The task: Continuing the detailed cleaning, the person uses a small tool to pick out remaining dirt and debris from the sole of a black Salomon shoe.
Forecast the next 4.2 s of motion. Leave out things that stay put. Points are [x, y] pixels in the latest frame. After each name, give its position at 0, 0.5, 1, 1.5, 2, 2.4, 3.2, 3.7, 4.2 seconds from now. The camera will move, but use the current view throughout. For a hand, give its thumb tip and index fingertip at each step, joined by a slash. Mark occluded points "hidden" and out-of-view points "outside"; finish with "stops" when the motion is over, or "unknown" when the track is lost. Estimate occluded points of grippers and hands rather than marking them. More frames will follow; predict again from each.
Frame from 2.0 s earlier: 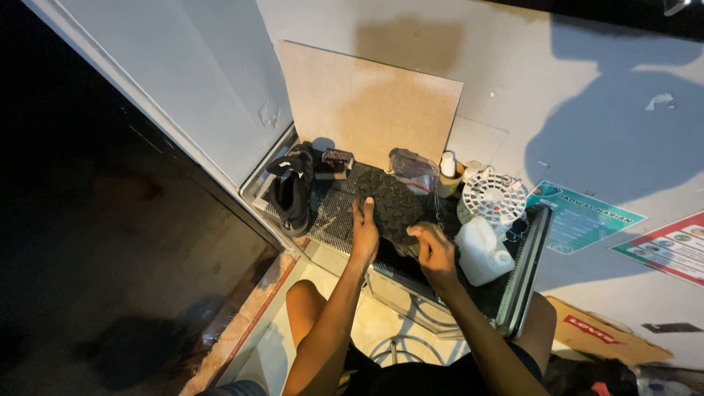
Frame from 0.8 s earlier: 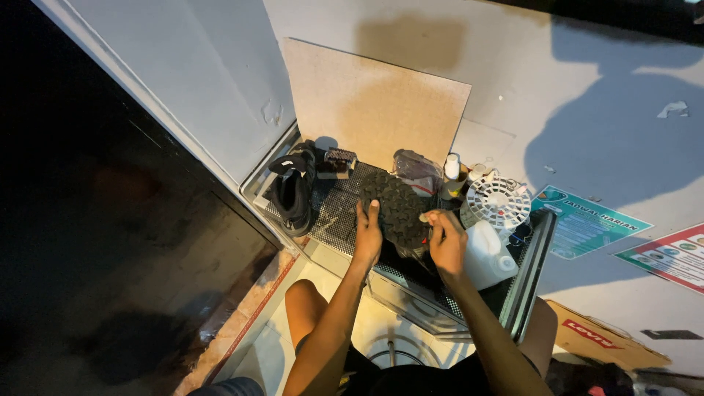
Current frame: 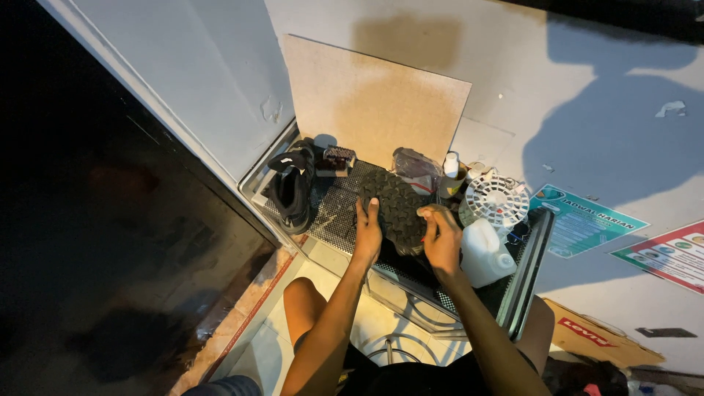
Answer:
small thin picking tool: [426, 211] [419, 214] [413, 224] [403, 227] [400, 229] [401, 229] [396, 235] [419, 229] [441, 224]
left hand: [379, 193]/[362, 196] [380, 196]/[363, 199] [379, 196]/[363, 198] [380, 197]/[364, 197] [379, 199]/[364, 196] [381, 199]/[366, 196] [379, 193]/[363, 193] [377, 197]/[362, 198] [399, 205]/[367, 194]
right hand: [427, 206]/[419, 211] [419, 213]/[412, 218] [413, 221]/[408, 228] [401, 230]/[399, 229] [403, 230]/[396, 232] [401, 227]/[395, 232] [396, 238]/[389, 241] [425, 228]/[418, 234] [432, 224]/[429, 223]

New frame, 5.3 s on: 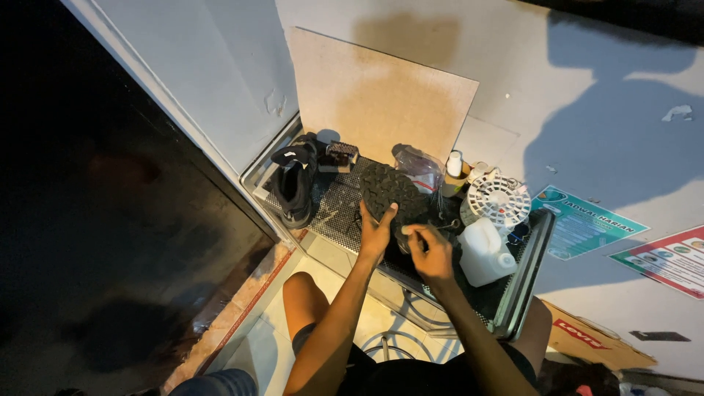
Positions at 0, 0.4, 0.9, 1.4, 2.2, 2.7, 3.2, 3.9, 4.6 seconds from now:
small thin picking tool: [420, 229] [413, 231] [409, 237] [406, 235] [418, 235] [420, 237] [433, 225] [432, 221] [436, 210]
right hand: [410, 232]/[407, 230] [402, 232]/[399, 231] [402, 238]/[398, 236] [403, 237]/[401, 235] [413, 238]/[412, 237] [414, 238]/[413, 238] [426, 227]/[425, 229] [425, 223]/[421, 222] [431, 211]/[426, 213]

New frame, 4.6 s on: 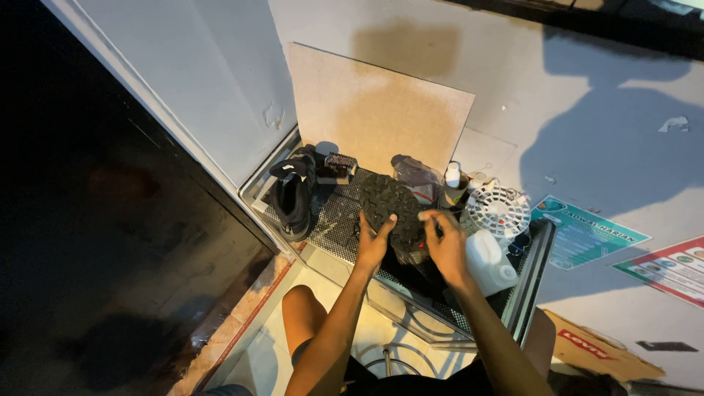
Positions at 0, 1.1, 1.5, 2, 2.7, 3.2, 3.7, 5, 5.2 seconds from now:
small thin picking tool: [432, 216] [426, 208] [428, 200] [427, 202] [421, 206] [409, 224] [404, 226] [435, 231] [443, 231]
left hand: [403, 205]/[366, 200] [404, 211]/[373, 201] [402, 213]/[375, 201] [402, 213]/[377, 201] [402, 214]/[375, 203] [388, 200]/[369, 201] [393, 205]/[381, 203] [387, 200]/[366, 206] [395, 207]/[370, 205]
right hand: [428, 216]/[423, 218] [422, 210]/[418, 209] [422, 205]/[419, 207] [418, 204]/[416, 204] [414, 210]/[412, 210] [407, 225]/[404, 226] [400, 230]/[398, 232] [428, 232]/[422, 233] [440, 231]/[436, 230]

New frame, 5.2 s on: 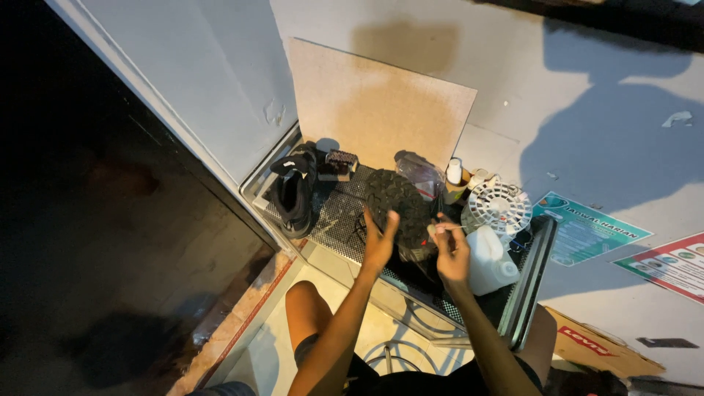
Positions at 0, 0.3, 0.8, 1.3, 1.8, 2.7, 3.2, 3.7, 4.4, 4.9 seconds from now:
small thin picking tool: [444, 229] [439, 231] [423, 238] [424, 238] [419, 241] [419, 247] [423, 247] [421, 247] [417, 253] [411, 248]
right hand: [441, 229]/[437, 227] [437, 228]/[436, 231] [417, 239]/[416, 242] [422, 239]/[418, 242] [417, 244]/[414, 244] [416, 248]/[415, 250] [424, 250]/[424, 250] [422, 251]/[421, 252] [414, 251]/[416, 253] [409, 247]/[408, 249]

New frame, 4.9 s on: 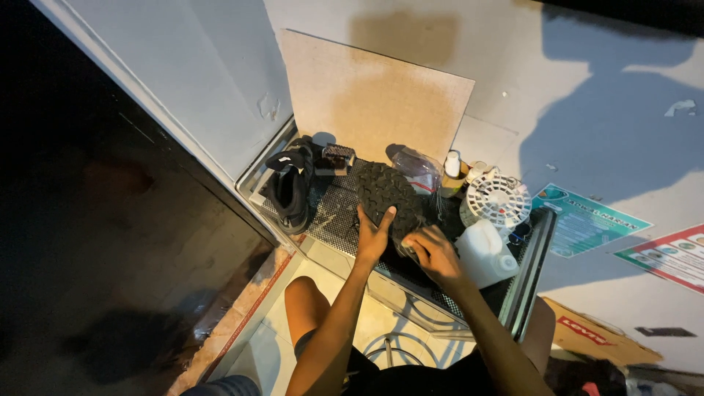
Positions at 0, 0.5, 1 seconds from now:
small thin picking tool: [410, 242] [425, 236] [430, 234]
right hand: [408, 242]/[407, 243] [423, 237]/[423, 240] [426, 235]/[429, 236]

